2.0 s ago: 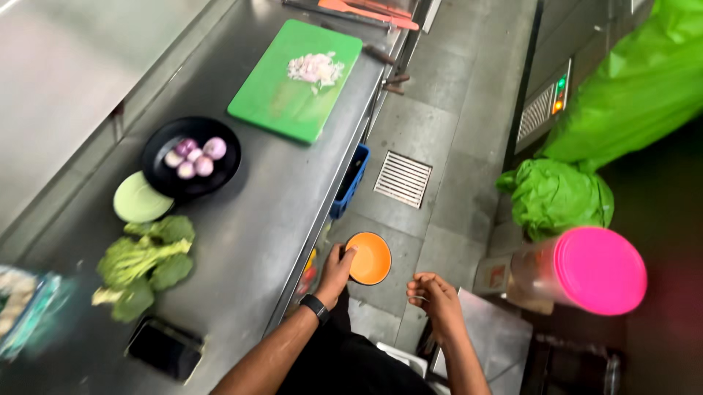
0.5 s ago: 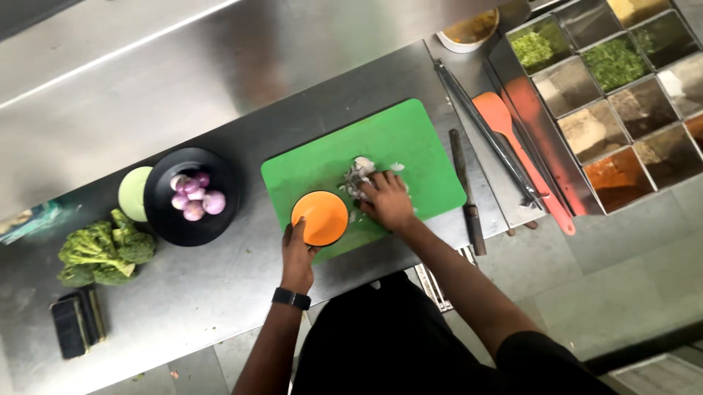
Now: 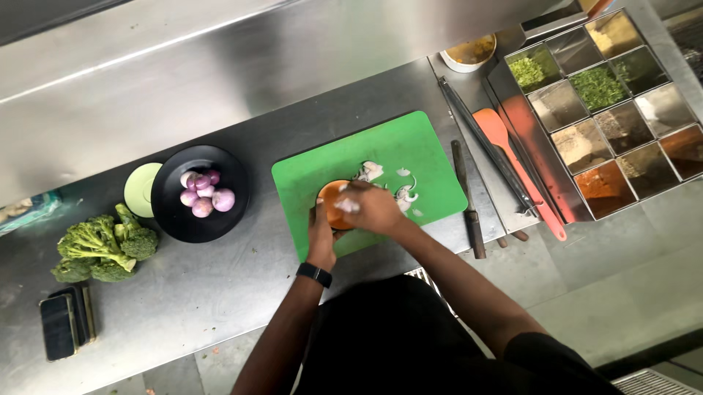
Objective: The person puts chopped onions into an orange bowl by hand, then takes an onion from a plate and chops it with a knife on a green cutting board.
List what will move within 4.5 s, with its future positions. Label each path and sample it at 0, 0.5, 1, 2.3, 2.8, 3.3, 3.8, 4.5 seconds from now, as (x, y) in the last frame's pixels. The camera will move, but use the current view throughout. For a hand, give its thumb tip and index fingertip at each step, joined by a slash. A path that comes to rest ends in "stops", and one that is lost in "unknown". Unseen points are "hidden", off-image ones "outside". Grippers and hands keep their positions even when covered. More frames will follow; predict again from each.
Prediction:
orange bowl: (336, 204) (326, 209) (328, 210) (332, 215) (293, 228) (289, 248) (288, 263) (310, 261)
chopped onion pieces: (351, 204) (373, 203) (367, 197) (333, 218) (295, 232) (290, 251) (289, 266) (310, 263)
left hand: (319, 202)/(324, 200) (306, 208)/(325, 206) (306, 207)/(325, 205) (308, 208)/(322, 210) (266, 232)/(284, 222) (263, 255)/(278, 244) (266, 269)/(277, 261) (287, 266)/(296, 262)
right hand: (347, 216)/(342, 200) (403, 194)/(417, 172) (363, 195)/(363, 174) (348, 200)/(347, 191) (340, 198)/(338, 176) (330, 211)/(328, 202) (351, 212)/(354, 189) (340, 210)/(341, 210)

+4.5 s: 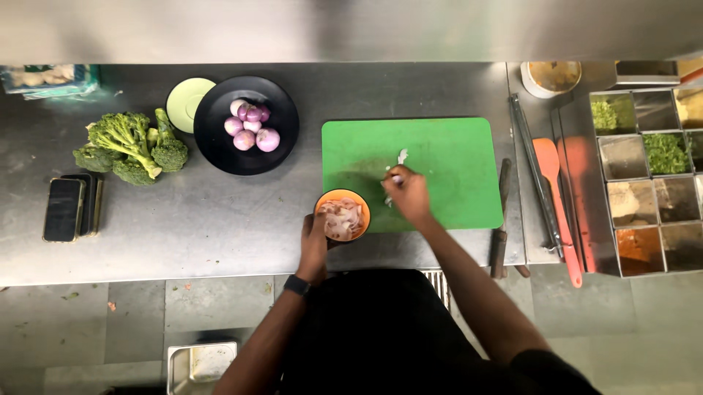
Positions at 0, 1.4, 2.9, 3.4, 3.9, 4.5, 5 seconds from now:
orange bowl: (342, 216) (349, 201) (352, 202) (338, 203) (362, 199) (372, 201) (361, 201)
chopped onion pieces: (342, 218) (351, 203) (353, 204) (340, 205) (363, 200) (374, 202) (363, 202)
left hand: (321, 214)/(327, 213) (330, 200)/(336, 199) (332, 202)/(332, 199) (323, 206)/(324, 204) (344, 197)/(348, 196) (352, 194)/(353, 192) (344, 198)/(348, 200)
right hand: (385, 178)/(386, 178) (432, 176)/(432, 166) (385, 206)/(387, 191) (396, 202)/(398, 194) (399, 182)/(409, 185) (405, 179)/(406, 176) (398, 210)/(403, 194)

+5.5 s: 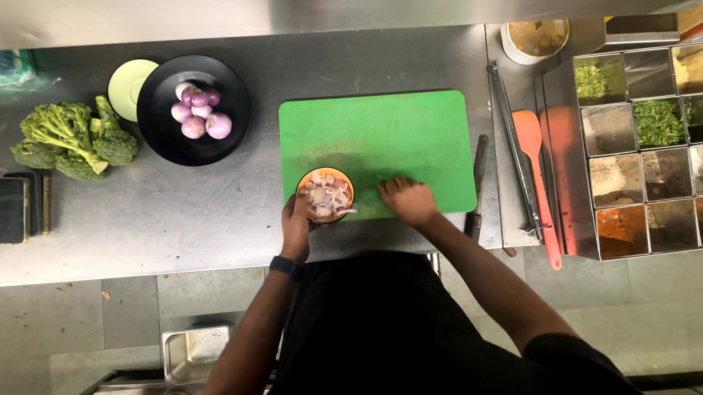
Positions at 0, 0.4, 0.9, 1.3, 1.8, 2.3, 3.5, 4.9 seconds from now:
orange bowl: (325, 194) (329, 195) (329, 200) (329, 202) (338, 205) (342, 202) (486, 65) (478, 43)
chopped onion pieces: (326, 195) (330, 197) (331, 200) (331, 202) (339, 206) (344, 203) (486, 66) (482, 37)
dark-handled knife: (477, 193) (477, 193) (477, 193) (477, 193) (477, 193) (477, 193) (477, 193) (442, 206)
left hand: (301, 191)/(312, 192) (306, 191)/(315, 191) (306, 196)/(313, 191) (307, 198)/(314, 193) (317, 198)/(322, 198) (319, 197)/(329, 191) (383, 184)/(368, 156) (332, 176)/(340, 179)
right hand: (384, 190)/(393, 190) (342, 174)/(343, 171) (391, 193)/(389, 182) (400, 226)/(388, 209) (372, 202)/(368, 196) (362, 226)/(355, 215) (499, 60)/(502, 73) (456, 222)/(453, 226)

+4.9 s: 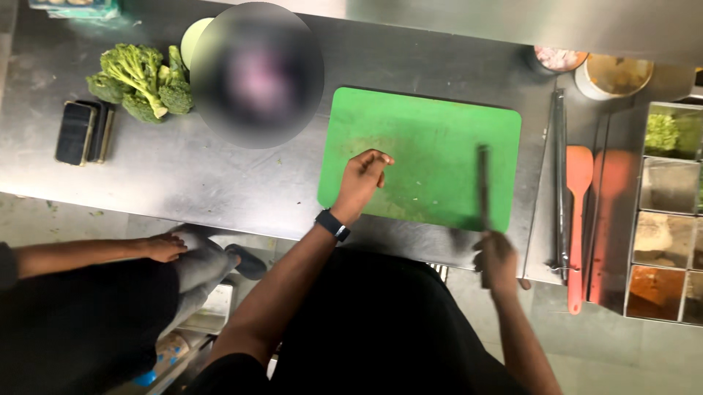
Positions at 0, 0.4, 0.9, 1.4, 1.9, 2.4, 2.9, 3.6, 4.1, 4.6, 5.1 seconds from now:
dark-handled knife: (484, 215) (382, 229) (369, 226) (450, 220) (429, 214) (454, 236) (461, 234) (436, 220) (428, 211) (432, 218) (429, 205)
large peeled red onion: (279, 88) (279, 88) (279, 88) (292, 90) (353, 129) (442, 201) (435, 196) (419, 197) stops
left hand: (383, 160)/(390, 165) (350, 137)/(360, 139) (291, 91)/(298, 89) (303, 97)/(286, 77) (355, 142)/(354, 112) (422, 202)/(432, 168) (430, 208)/(433, 182) (411, 204)/(424, 183) (417, 199)/(421, 189) stops
right hand: (486, 234)/(481, 237) (405, 246)/(408, 241) (394, 254)/(401, 246) (449, 242)/(445, 250) (427, 242)/(427, 241) (443, 258)/(438, 257) (447, 253)/(445, 250) (425, 253)/(427, 253) (425, 239)/(434, 239) (433, 247)/(446, 246) (427, 236)/(438, 236)

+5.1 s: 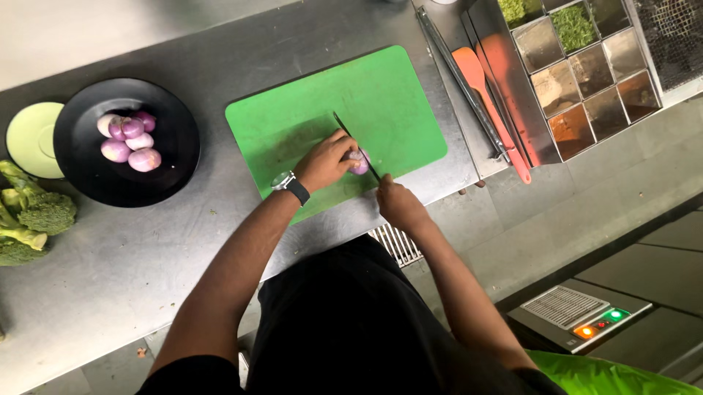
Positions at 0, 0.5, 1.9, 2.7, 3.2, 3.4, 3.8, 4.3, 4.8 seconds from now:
dark-handled knife: (368, 162) (377, 167) (382, 173) (373, 167) (375, 172) (380, 173) (380, 174) (385, 160) (392, 175)
left hand: (357, 164)/(352, 152) (355, 161)/(350, 151) (354, 170)/(357, 153) (356, 166)/(355, 151) (358, 164)/(353, 152) (357, 163)/(351, 151) (357, 161)/(350, 151) (352, 162)/(354, 136) (362, 170)/(360, 151)
right hand: (378, 190)/(387, 184) (389, 196)/(398, 190) (392, 202)/(402, 194) (386, 195)/(395, 187) (384, 199)/(393, 190) (392, 202)/(403, 191) (394, 204)/(404, 195) (393, 197)/(402, 191) (404, 206)/(415, 199)

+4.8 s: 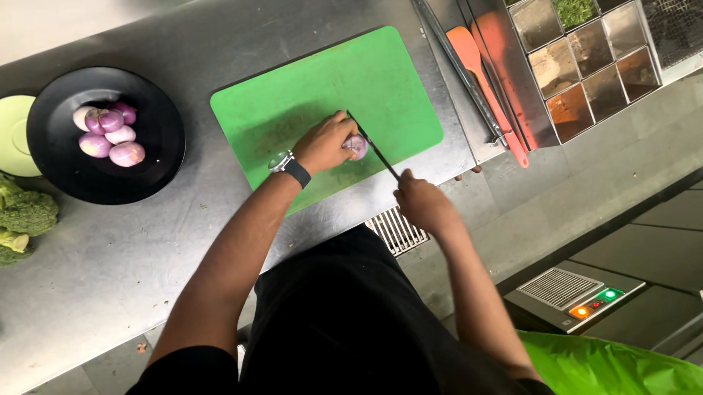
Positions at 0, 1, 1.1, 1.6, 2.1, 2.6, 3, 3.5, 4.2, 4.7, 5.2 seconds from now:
dark-handled knife: (384, 160) (378, 158) (373, 155) (398, 157) (386, 162) (382, 162) (379, 165) (378, 160) (375, 158) (372, 159) (376, 164)
left hand: (353, 156)/(350, 137) (352, 151)/(347, 135) (353, 151)/(348, 135) (358, 156)/(357, 133) (355, 158)/(355, 119) (356, 165)/(351, 135) (355, 163)/(351, 140) (355, 158)/(348, 136) stops
right hand: (398, 192)/(408, 184) (394, 190)/(405, 179) (383, 188)/(393, 176) (401, 183)/(411, 180) (390, 189)/(400, 185) (389, 189)/(398, 182) (387, 191)/(397, 182) (392, 190)/(403, 180) (387, 187)/(396, 177) (385, 188)/(395, 176) (388, 194)/(398, 187)

